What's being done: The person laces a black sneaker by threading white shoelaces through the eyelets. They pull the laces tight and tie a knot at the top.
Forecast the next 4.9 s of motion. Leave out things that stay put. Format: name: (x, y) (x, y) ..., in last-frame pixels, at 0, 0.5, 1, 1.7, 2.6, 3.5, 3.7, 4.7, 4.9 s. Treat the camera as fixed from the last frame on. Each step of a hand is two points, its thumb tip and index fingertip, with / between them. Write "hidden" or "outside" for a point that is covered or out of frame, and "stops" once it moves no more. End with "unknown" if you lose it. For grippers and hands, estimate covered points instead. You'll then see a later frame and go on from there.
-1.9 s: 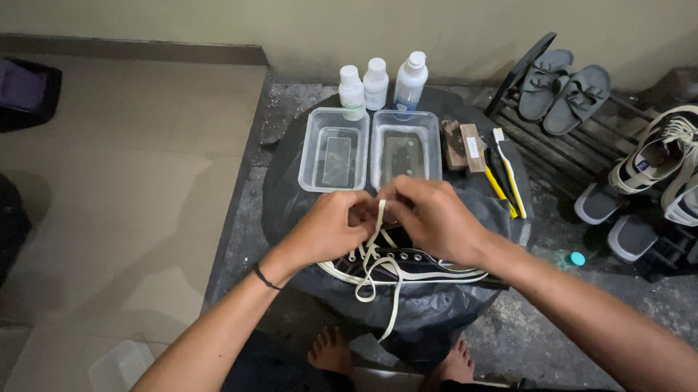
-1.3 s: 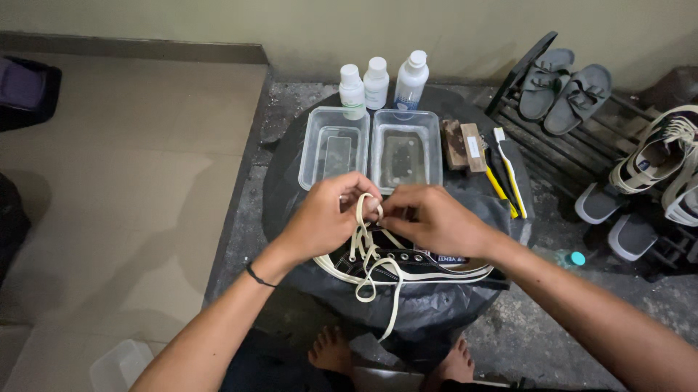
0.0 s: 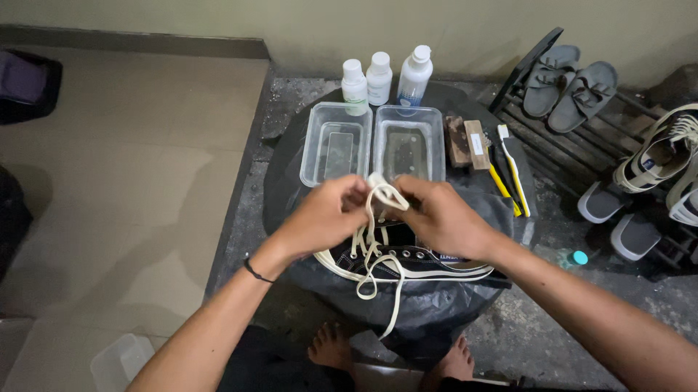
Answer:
white shoelace: (373, 231) (372, 231) (372, 230) (368, 244) (360, 263) (400, 231) (389, 242) (384, 231) (380, 234)
left hand: (379, 211)/(377, 200) (376, 212)/(379, 208) (371, 219)/(379, 204) (381, 199)/(378, 212) (355, 235)/(367, 220) (366, 253)/(368, 247) (365, 250)/(363, 247) stops
right hand: (388, 212)/(384, 212) (389, 217)/(387, 211) (384, 215)/(380, 214) (406, 221)/(411, 219) (377, 253)/(382, 249) (433, 174)/(434, 157) (412, 228)/(409, 219) (434, 209)/(437, 213) (426, 234)/(435, 230)

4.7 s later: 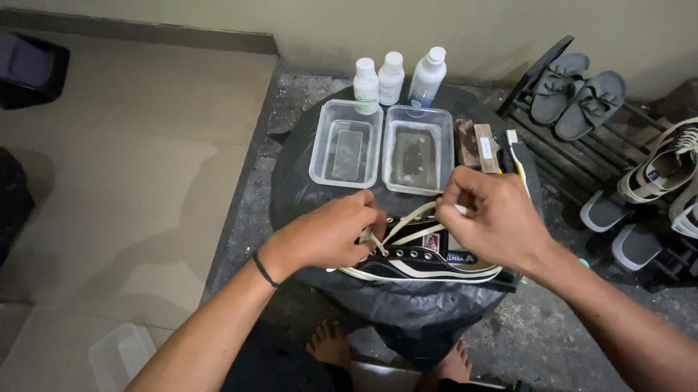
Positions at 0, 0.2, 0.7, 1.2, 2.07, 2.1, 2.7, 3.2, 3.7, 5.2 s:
white shoelace: (395, 229) (391, 231) (368, 244) (380, 240) (368, 236) (367, 237) (388, 213) (367, 234) (369, 232) (433, 199)
left hand: (371, 250)/(370, 243) (372, 249)/(372, 241) (377, 224)/(387, 216) (376, 248)/(378, 237) (382, 213)/(372, 222) (383, 214)/(372, 224) (399, 237)/(393, 237) (388, 205)/(388, 207) (370, 219)/(375, 214) (395, 235)/(394, 224)
right hand: (446, 209)/(449, 213) (437, 234)/(446, 230) (393, 248)/(393, 241) (391, 211)/(391, 223) (387, 236)/(386, 238) (387, 234)/(386, 236) (404, 189)/(394, 194) (379, 242)/(388, 247) (396, 203)/(389, 210) (422, 202)/(436, 210)

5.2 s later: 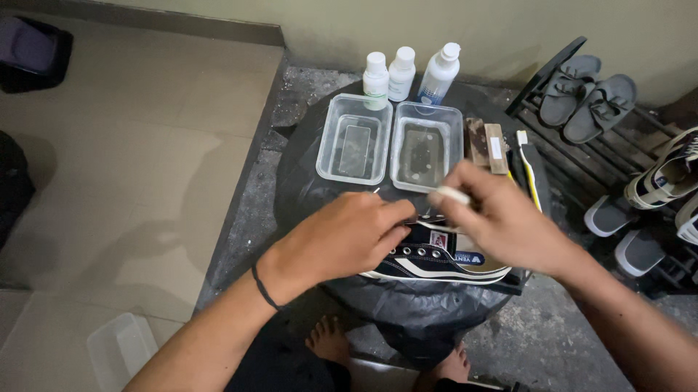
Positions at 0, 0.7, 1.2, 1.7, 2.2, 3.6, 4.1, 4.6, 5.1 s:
white shoelace: (445, 198) (380, 235) (381, 236) (377, 231) (371, 231) (368, 236) (376, 233) (378, 230) (381, 218)
left hand: (405, 233)/(404, 222) (386, 210)/(394, 204) (378, 231)/(371, 228) (376, 229)/(367, 229) (379, 226)/(373, 215) (362, 213)/(371, 204) (380, 219)/(381, 219) (393, 198)/(398, 196) (392, 203)/(400, 189)
right hand: (433, 201)/(447, 210) (442, 240)/(437, 231) (440, 252)/(437, 237) (403, 229)/(404, 224) (401, 224)/(405, 225) (385, 225)/(385, 222) (394, 196)/(396, 198) (404, 210)/(407, 207) (399, 191)/(404, 201)

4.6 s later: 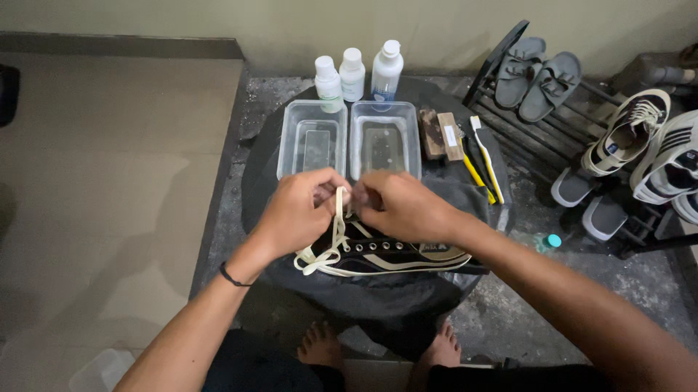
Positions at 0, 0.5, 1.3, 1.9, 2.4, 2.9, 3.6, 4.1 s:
white shoelace: (338, 231) (339, 219) (340, 216) (344, 208) (340, 218) (344, 214) (353, 221) (352, 225)
left hand: (348, 198)/(353, 195) (348, 203)/(354, 188) (345, 191)/(349, 186) (350, 212)/(350, 202) (339, 205)/(344, 208) (346, 194)/(348, 187) (338, 246)/(335, 238) (330, 241)/(325, 232)
right hand: (362, 208)/(365, 205) (353, 190)/(360, 200) (359, 187)/(357, 214) (362, 176)/(354, 179) (361, 186)/(354, 186) (355, 219)/(342, 172) (370, 202)/(375, 199) (368, 214)/(370, 211)

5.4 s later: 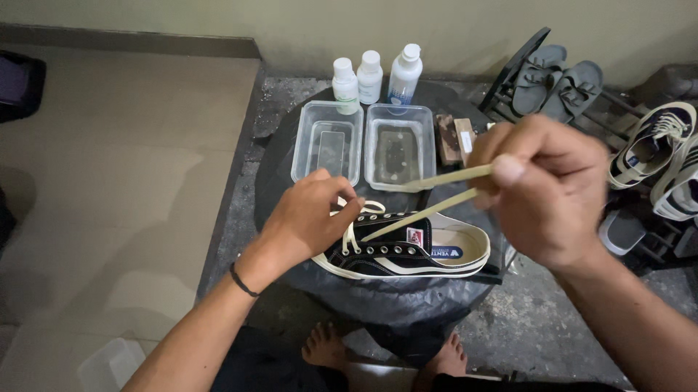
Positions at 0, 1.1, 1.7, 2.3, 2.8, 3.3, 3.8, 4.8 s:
white shoelace: (412, 218) (365, 214) (366, 213) (361, 212) (359, 226) (363, 220) (367, 221) (369, 221)
left hand: (362, 200)/(355, 208) (343, 243)/(342, 241) (354, 245)/(349, 244) (338, 254)/(348, 250) (349, 233)/(347, 233) (361, 248)/(358, 216) (367, 206)/(354, 191) (378, 206)/(376, 216)
right hand: (497, 166)/(503, 189) (386, 220)/(387, 215) (388, 224)/(388, 226) (381, 248)/(385, 246) (360, 253)/(368, 253) (375, 203)/(377, 200) (368, 250)/(364, 232) (385, 187)/(370, 207)

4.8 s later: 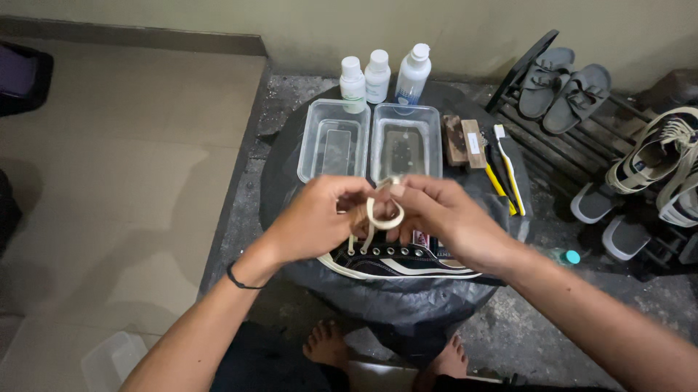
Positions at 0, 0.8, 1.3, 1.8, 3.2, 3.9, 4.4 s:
white shoelace: (377, 220) (369, 213) (362, 217) (357, 214) (350, 219) (372, 220) (379, 230)
left hand: (387, 205)/(384, 215) (359, 244)/(361, 234) (352, 252)/(346, 250) (345, 234)/(341, 231) (342, 231)/(342, 232) (354, 226)/(352, 230) (364, 248)/(369, 247)
right hand: (394, 186)/(378, 206) (377, 229)/(375, 233) (370, 238)/(371, 242) (387, 210)/(398, 238) (360, 233)/(370, 227) (407, 239)/(414, 236) (390, 239)/(383, 224)

